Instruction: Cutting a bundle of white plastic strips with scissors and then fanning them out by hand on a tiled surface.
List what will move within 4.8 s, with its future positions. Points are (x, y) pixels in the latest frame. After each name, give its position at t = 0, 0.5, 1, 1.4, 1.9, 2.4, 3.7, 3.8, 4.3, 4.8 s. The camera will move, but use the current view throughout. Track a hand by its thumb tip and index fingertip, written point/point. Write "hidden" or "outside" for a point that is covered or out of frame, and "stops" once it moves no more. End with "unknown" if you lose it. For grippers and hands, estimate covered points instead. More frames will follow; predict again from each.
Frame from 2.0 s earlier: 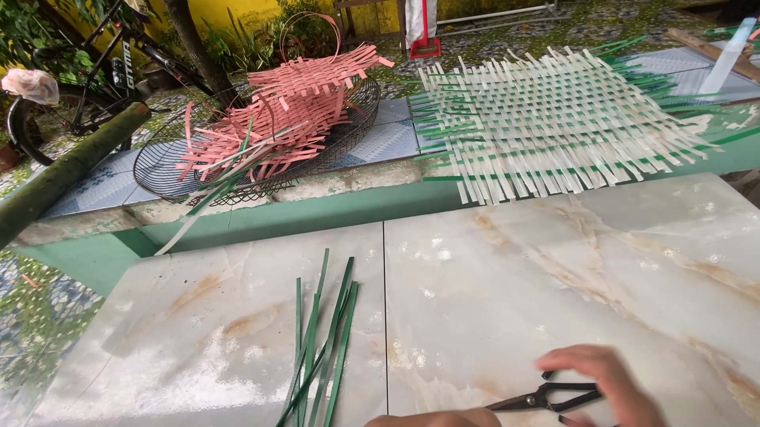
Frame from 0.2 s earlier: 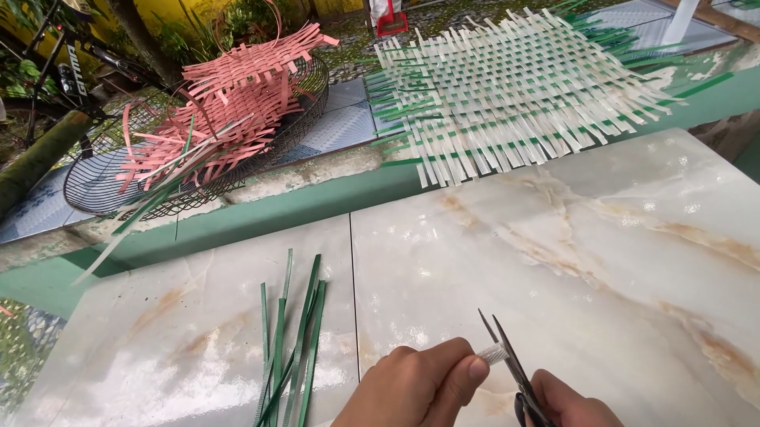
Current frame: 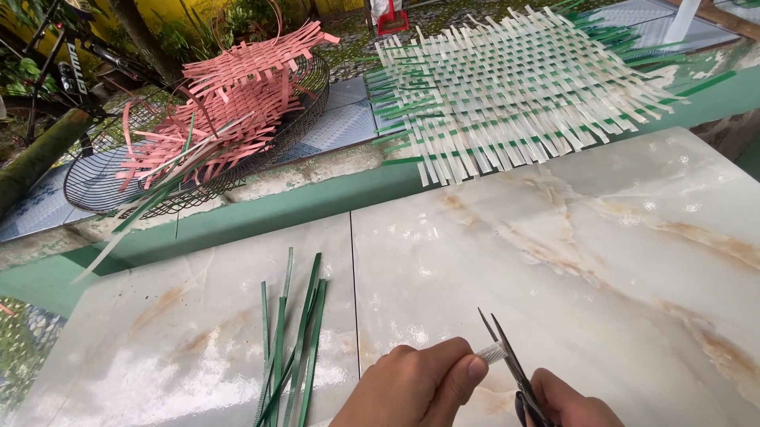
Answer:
black metal scissors: hidden (520, 377) (521, 378) (527, 376) (528, 377) (530, 375) (543, 360) (542, 363) (541, 363) (528, 390)
bundle of white plastic strips: (492, 353) (489, 358) (489, 354) (497, 356) outside outside outside outside (470, 382) (486, 371)
left hand: (480, 358)/(450, 395) (480, 362)/(443, 397) (477, 358)/(449, 393) (486, 361)/(464, 392) (484, 362)/(463, 397) (484, 362)/(462, 398) (462, 362)/(441, 401) (461, 366)/(439, 406) (459, 390)/outside (476, 378)/(455, 407)

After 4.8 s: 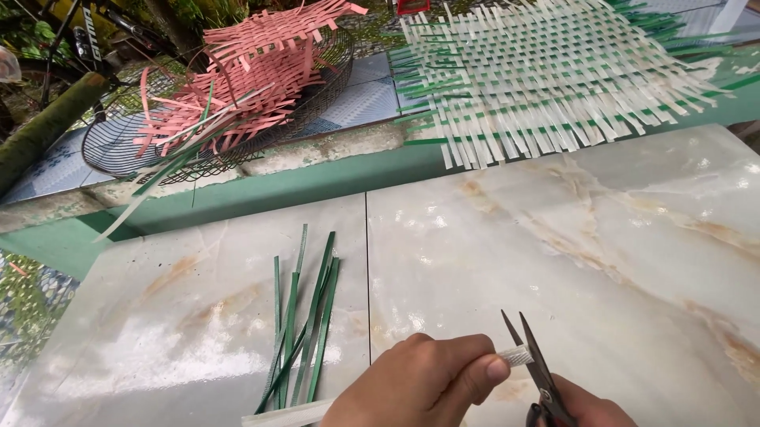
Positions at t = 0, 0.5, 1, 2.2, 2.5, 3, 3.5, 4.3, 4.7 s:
black metal scissors: (541, 380) (539, 383) (580, 333) (660, 294) stops
bundle of white plastic strips: (513, 356) (511, 354) (492, 344) (473, 326) (479, 327) (480, 326) (486, 328) (530, 282) (221, 394)
left hand: (503, 362)/(477, 389) (501, 360)/(473, 388) (479, 347)/(455, 386) (461, 333)/(437, 374) (468, 332)/(443, 377) (467, 331)/(443, 375) (472, 336)/(445, 370) (520, 291)/(510, 350) (356, 391)/(332, 388)
right hand: (542, 416)/(521, 376) (553, 417)/(516, 397) (559, 355)/(582, 380) (571, 344)/(584, 335) (550, 355)/(593, 264) (567, 338)/(571, 340) (531, 247)/(543, 211) (537, 291)/(546, 322) (316, 402)/(331, 390)

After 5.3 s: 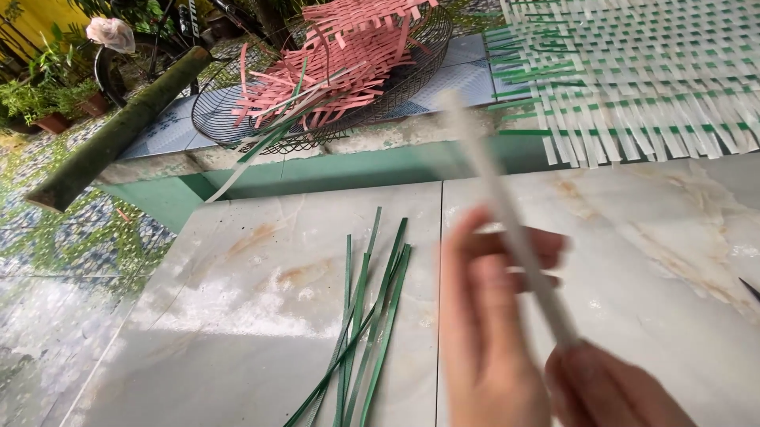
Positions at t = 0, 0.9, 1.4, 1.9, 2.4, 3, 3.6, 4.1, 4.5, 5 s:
bundle of white plastic strips: (522, 255) (554, 268) (549, 271) (551, 272) (548, 262) (582, 257) (530, 247) (542, 248) (539, 243) (561, 235)
left hand: (485, 264)/(506, 215) (581, 286)/(590, 305) (577, 288)/(580, 312) (583, 291)/(586, 316) (571, 287)/(582, 316) (610, 304)/(612, 311) (561, 285)/(570, 308) (573, 288)/(579, 297) (577, 293)/(570, 297) (590, 290)/(594, 287)
right hand: (553, 304)/(525, 345) (570, 313)/(563, 343) (563, 317)/(574, 370) (573, 321)/(571, 356) (568, 313)/(555, 313) (594, 333)/(578, 294) (567, 329)/(548, 357) (567, 346)/(568, 377) (574, 327)/(560, 363) (573, 325)/(546, 284)

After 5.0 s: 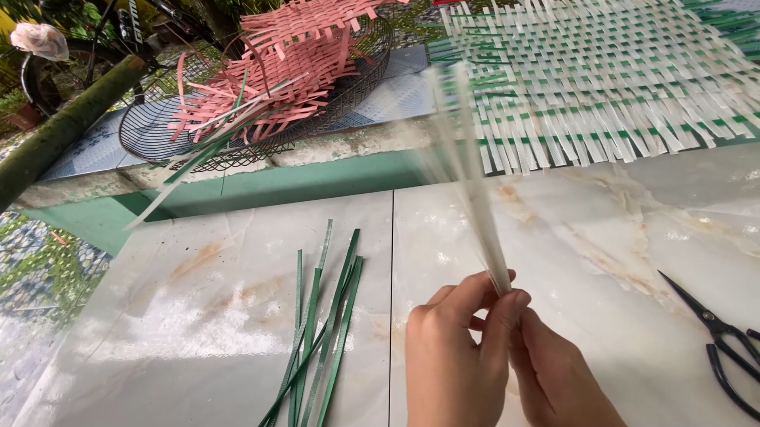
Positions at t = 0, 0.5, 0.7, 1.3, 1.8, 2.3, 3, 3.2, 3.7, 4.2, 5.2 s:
bundle of white plastic strips: (489, 243) (496, 242) (478, 236) (454, 243) (450, 233) (466, 251) (508, 255) (512, 262) (528, 264) (551, 258) (504, 238)
left hand: (513, 298)/(518, 294) (510, 300)/(516, 304) (495, 291)/(500, 309) (462, 281)/(490, 288) (491, 290)/(499, 298) (501, 296)/(502, 295) (519, 316)/(522, 303) (518, 324)/(519, 323) (514, 323)/(511, 327) (521, 324)/(518, 325) (510, 329)/(504, 341)
right hand: (506, 330)/(482, 291) (503, 331)/(469, 286) (501, 341)/(486, 317) (501, 340)/(477, 360) (502, 346)/(502, 380) (505, 331)/(477, 368) (513, 348)/(492, 354) (508, 347)/(481, 353) (501, 355)/(487, 370) (500, 361)/(484, 369) (498, 353)/(498, 370)

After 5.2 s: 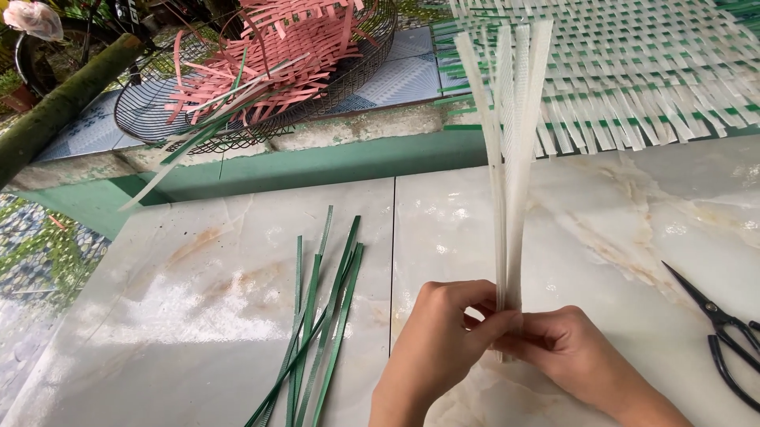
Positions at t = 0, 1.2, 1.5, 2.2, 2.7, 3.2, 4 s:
bundle of white plastic strips: (509, 225) (468, 248) (466, 248) (453, 245) (444, 261) (437, 264) (451, 257)
left hand: (514, 315)/(508, 328) (512, 293)/(515, 307) (519, 298)/(514, 318) (500, 288)/(524, 294) (503, 289)/(502, 299) (502, 289)/(510, 293) (503, 282)/(512, 303)
right hand: (499, 340)/(499, 357) (513, 311)/(484, 324) (513, 314)/(481, 325) (511, 319)/(484, 297) (508, 322)/(505, 339) (515, 314)/(489, 320) (527, 300)/(547, 337)

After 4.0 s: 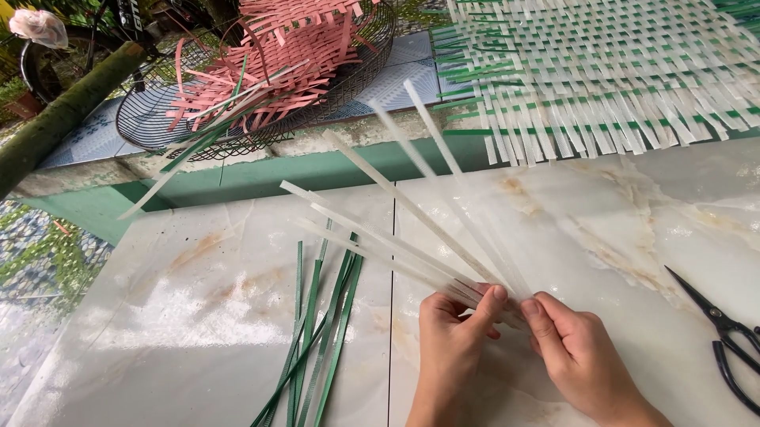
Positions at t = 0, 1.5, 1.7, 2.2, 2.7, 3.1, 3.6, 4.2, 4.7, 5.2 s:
bundle of white plastic strips: (451, 263) (440, 274) (439, 273) (447, 271) (447, 272) (463, 259) (453, 256) (463, 263) (450, 273) (460, 257)
left hand: (503, 288)/(513, 310) (516, 297)/(515, 302) (513, 297)/(510, 311) (502, 288)/(499, 306) (509, 289)/(498, 311) (505, 290)/(514, 311) (505, 284)/(506, 329) (509, 292)/(497, 285) (517, 295)/(517, 303) (503, 287)/(512, 320)
right hand: (529, 306)/(549, 343) (518, 318)/(540, 361) (519, 315)/(543, 356) (521, 313)/(541, 353) (523, 311)/(538, 353) (537, 300)/(528, 339) (526, 311)/(549, 349) (536, 304)/(561, 346) (532, 310)/(532, 354) (536, 302)/(557, 347)

